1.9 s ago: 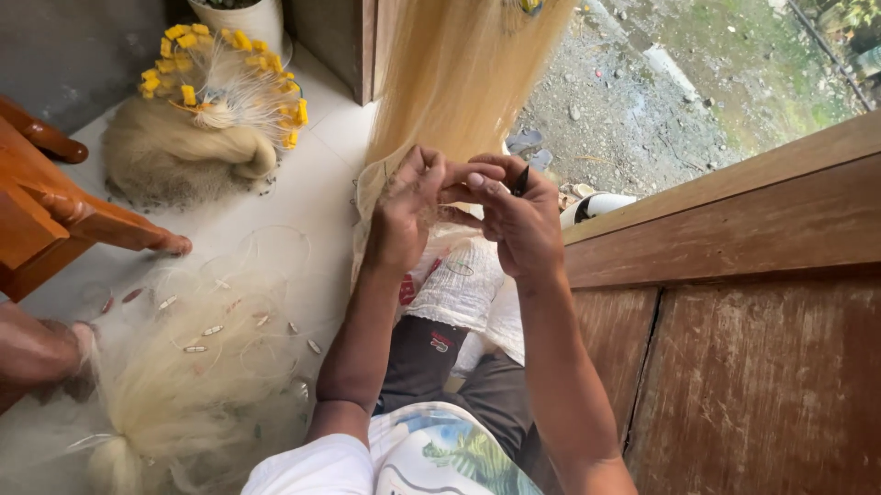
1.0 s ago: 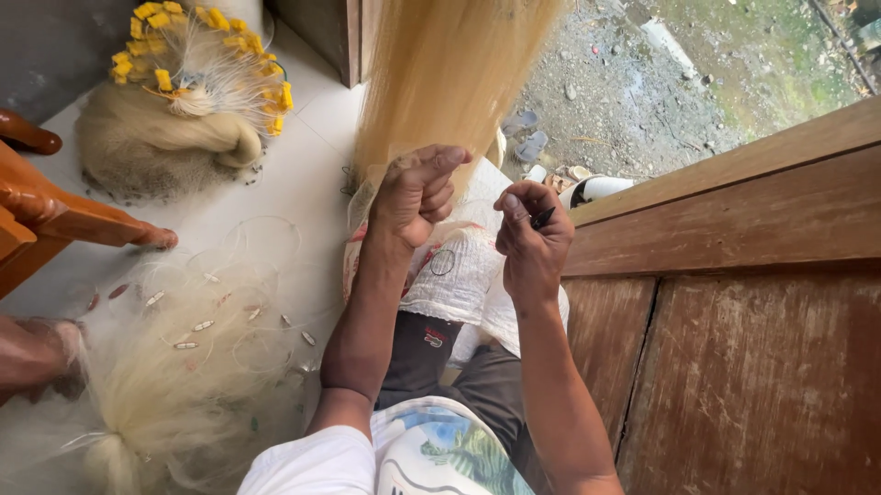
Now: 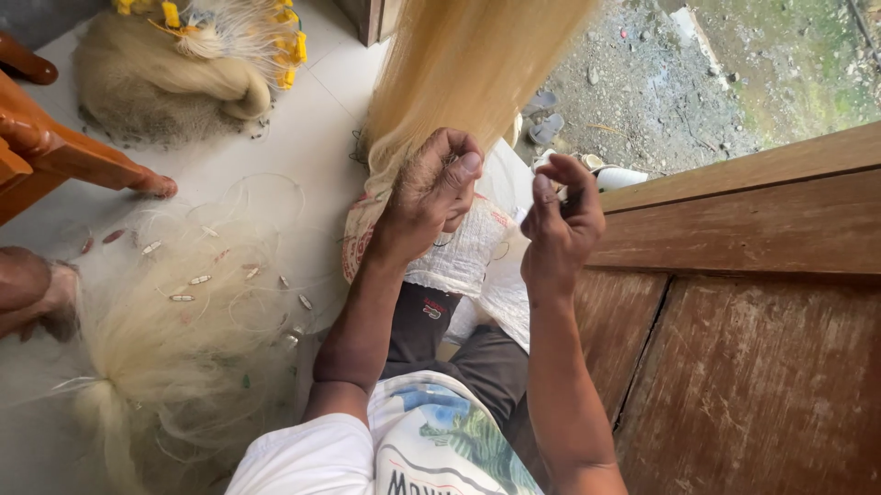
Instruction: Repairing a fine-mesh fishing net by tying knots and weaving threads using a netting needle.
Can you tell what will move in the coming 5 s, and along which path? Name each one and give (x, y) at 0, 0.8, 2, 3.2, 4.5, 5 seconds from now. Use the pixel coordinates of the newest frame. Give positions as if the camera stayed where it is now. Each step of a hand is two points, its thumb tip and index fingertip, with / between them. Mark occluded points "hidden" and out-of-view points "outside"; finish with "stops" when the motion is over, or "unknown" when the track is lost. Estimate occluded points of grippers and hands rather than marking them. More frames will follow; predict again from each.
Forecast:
black netting needle: (562, 197) (527, 212) (524, 220) (546, 142) (568, 137) (534, 178)
golden fine-mesh fishing net: (452, 88) (457, 99) (454, 108) (459, 65) (462, 54) (465, 56)
left hand: (472, 155)/(480, 157) (474, 171)/(478, 187) (477, 189)/(479, 199) (457, 121)/(469, 124) (470, 105)/(479, 121) (460, 104)/(463, 117)
right hand: (547, 176)/(553, 166) (488, 187)/(490, 184) (489, 191)/(485, 196) (509, 129)/(504, 134) (539, 124)/(529, 130) (490, 153)/(488, 150)

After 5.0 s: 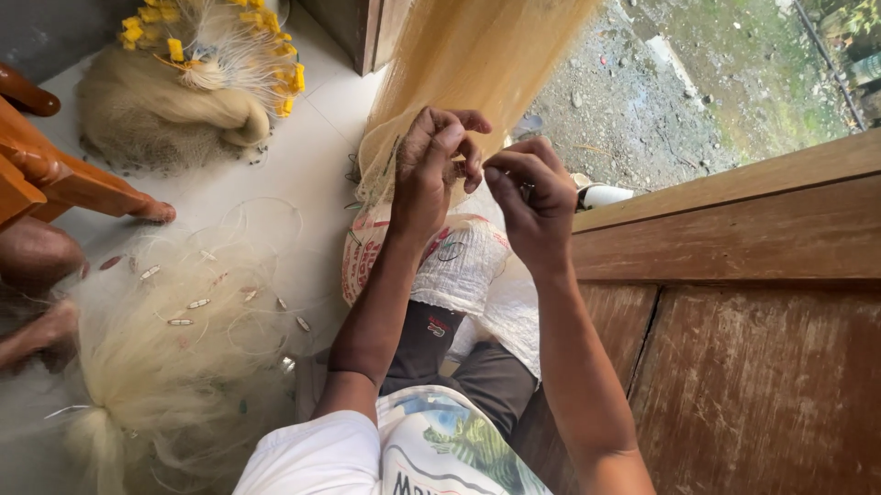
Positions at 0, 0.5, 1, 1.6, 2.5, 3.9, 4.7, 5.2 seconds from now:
black netting needle: (526, 190) (518, 181) (532, 145) (555, 85) hidden (513, 153) (506, 148) (673, 171)
golden fine-mesh fishing net: (461, 80) (462, 79) (457, 77) (455, 80) (471, 75) (501, 75) (507, 59) (513, 71)
left hand: (456, 123)/(460, 134) (473, 131)/(446, 142) (477, 156)/(442, 148) (451, 153)/(418, 128) (444, 140)/(422, 110) (477, 155)/(459, 116) (481, 146)/(471, 113) (479, 156)/(465, 119)
right hand: (485, 167)/(483, 164) (482, 157)/(479, 158) (483, 131)/(488, 138) (495, 100)/(508, 39) (504, 181)/(502, 167) (515, 141)/(510, 133) (493, 152)/(487, 133) (671, 183)/(673, 162)

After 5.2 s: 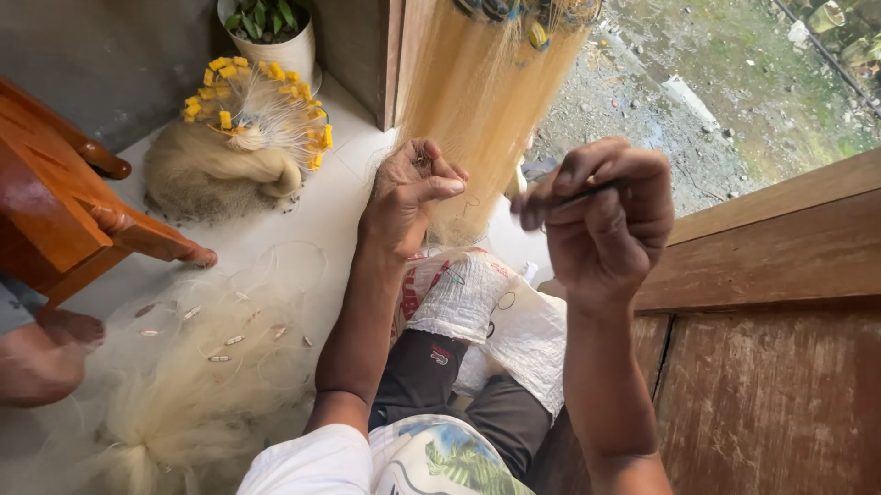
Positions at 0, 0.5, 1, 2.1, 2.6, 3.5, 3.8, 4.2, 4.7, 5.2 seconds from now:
black netting needle: (589, 191) (518, 181) (469, 175) (465, 217) (464, 207) (469, 197) (510, 211) (497, 189) (486, 170) (504, 188)
golden fine-mesh fishing net: (475, 113) (465, 110) (462, 110) (464, 125) (462, 126) (459, 129) (458, 130) (453, 135) (465, 123) (466, 126)
left hand: (451, 190)/(437, 158) (438, 185)/(420, 150) (444, 194)/(426, 165) (442, 192)/(426, 168) (440, 202)/(427, 175) (465, 207)/(452, 178) (468, 209)/(450, 184) (450, 218)/(424, 198) (443, 188)/(424, 174) (434, 185)/(411, 184)
right hand: (590, 202)/(587, 183) (459, 203)/(466, 173) (456, 171)/(459, 170) (475, 226)/(462, 207) (467, 210)/(456, 195) (460, 193)/(464, 163) (488, 206)/(492, 189) (545, 213)/(540, 191) (471, 178)/(462, 161) (485, 195)/(482, 197)

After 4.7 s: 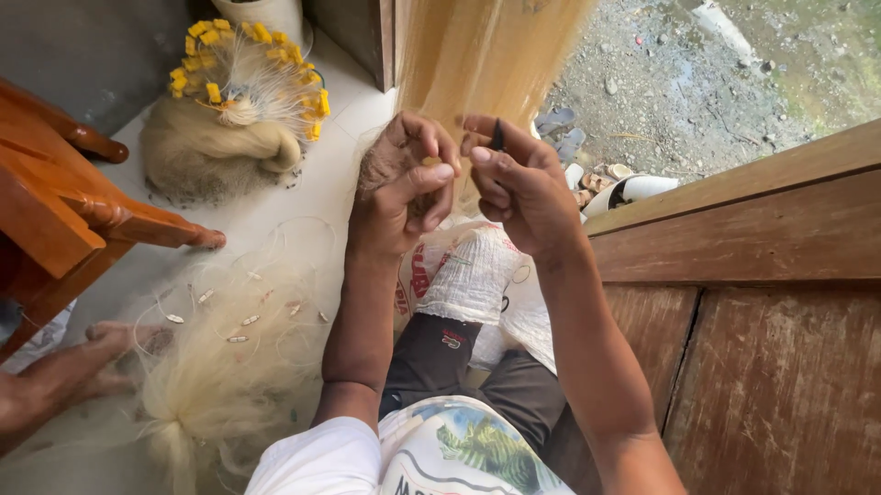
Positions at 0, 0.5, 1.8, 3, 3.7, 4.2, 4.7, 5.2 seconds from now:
black netting needle: (497, 139) (518, 159) (535, 255) (472, 322) (450, 297) (460, 289) (461, 290) (485, 294)
golden fine-mesh fishing net: (471, 85) (471, 88) (452, 103) (451, 116) (454, 128) (478, 131) (472, 136) (460, 140)
left hand: (447, 164)/(425, 149) (437, 162)/(411, 161) (460, 194)/(441, 194) (458, 217)/(443, 213) (429, 197)/(456, 186) (461, 182)/(470, 181) (454, 176)/(460, 181) (450, 176)/(454, 176)
right hand: (480, 150)/(470, 128) (497, 168)/(493, 169) (514, 247)/(504, 244) (467, 311)/(453, 316) (440, 279)/(423, 276) (451, 271)/(438, 271) (449, 268)/(440, 266) (470, 280)/(468, 250)

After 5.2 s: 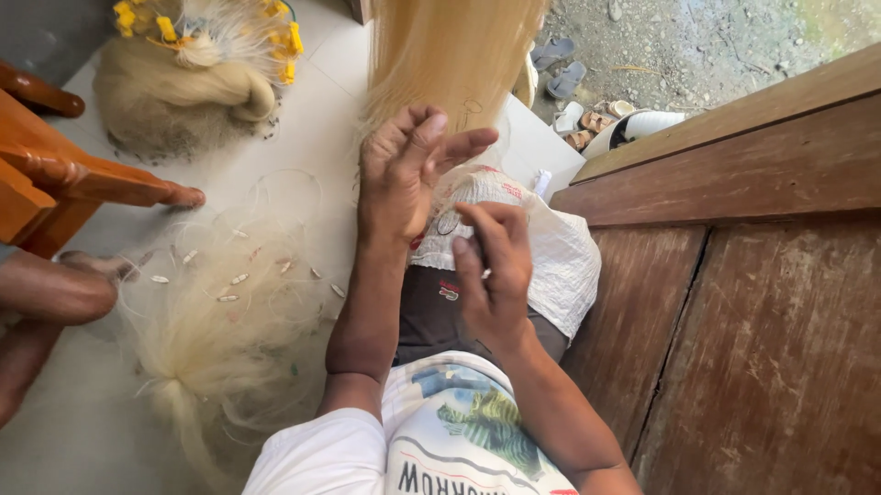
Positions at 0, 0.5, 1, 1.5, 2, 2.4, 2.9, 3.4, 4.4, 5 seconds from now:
black netting needle: (478, 250) (559, 131) (477, 103) (483, 114) (477, 175) (472, 229) (448, 200) (484, 146) (480, 145) (472, 167)
golden fine-mesh fishing net: (443, 76) (414, 70) (396, 68) (414, 71) (430, 57) (428, 60) (425, 63) (418, 69) (409, 74) (416, 77)
left hand: (434, 120)/(438, 120) (434, 128)/(440, 125) (430, 127)/(445, 124) (438, 140)/(450, 118) (419, 134)/(426, 136) (427, 130)/(434, 133) (429, 135)/(436, 138) (431, 135)/(442, 135) (421, 135)/(432, 137) (423, 139)/(435, 141)
right hand: (460, 235)/(456, 202) (541, 141)/(523, 126) (495, 100)/(461, 102) (444, 126)/(414, 126) (396, 299)/(384, 287) (484, 222)/(494, 205) (451, 184)/(449, 174) (484, 160)/(502, 123) (466, 151)/(463, 129) (452, 176)/(455, 162)

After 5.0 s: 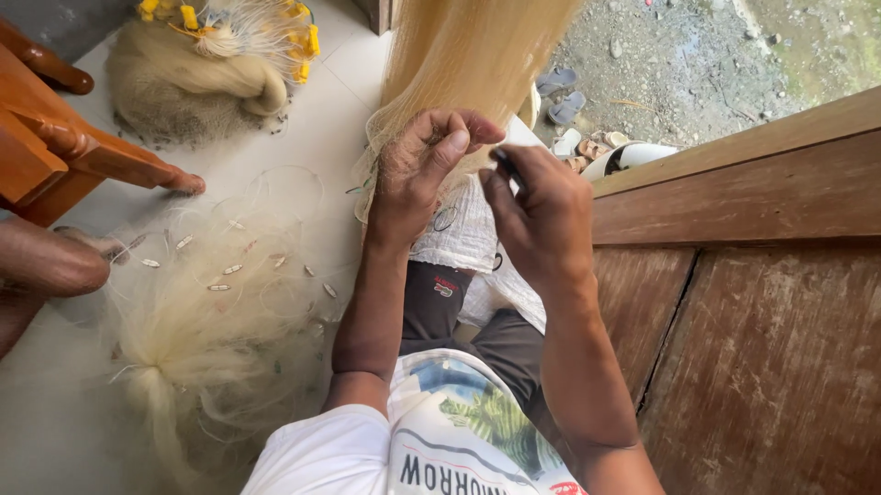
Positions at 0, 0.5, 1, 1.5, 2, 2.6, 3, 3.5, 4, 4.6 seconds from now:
black netting needle: (505, 165) (527, 209) (506, 238) (496, 251) (518, 238) (529, 215) (511, 221) (513, 223) (508, 239) (490, 250)
left hand: (462, 134)/(469, 138) (462, 136)/(469, 142) (466, 146)/(469, 151) (469, 157)/(475, 165) (461, 147)/(467, 150) (460, 128)/(462, 103) (487, 119)/(505, 120) (488, 128)/(493, 131) (491, 141)/(493, 149) (496, 155)/(497, 168)
right hand: (485, 171)/(490, 158) (502, 194)/(490, 201) (479, 220)/(469, 226) (476, 235)/(464, 244) (491, 226)/(481, 232) (497, 209)/(490, 215) (485, 216)/(477, 221) (484, 219)/(478, 221) (482, 226)/(472, 232) (474, 233)/(461, 243)

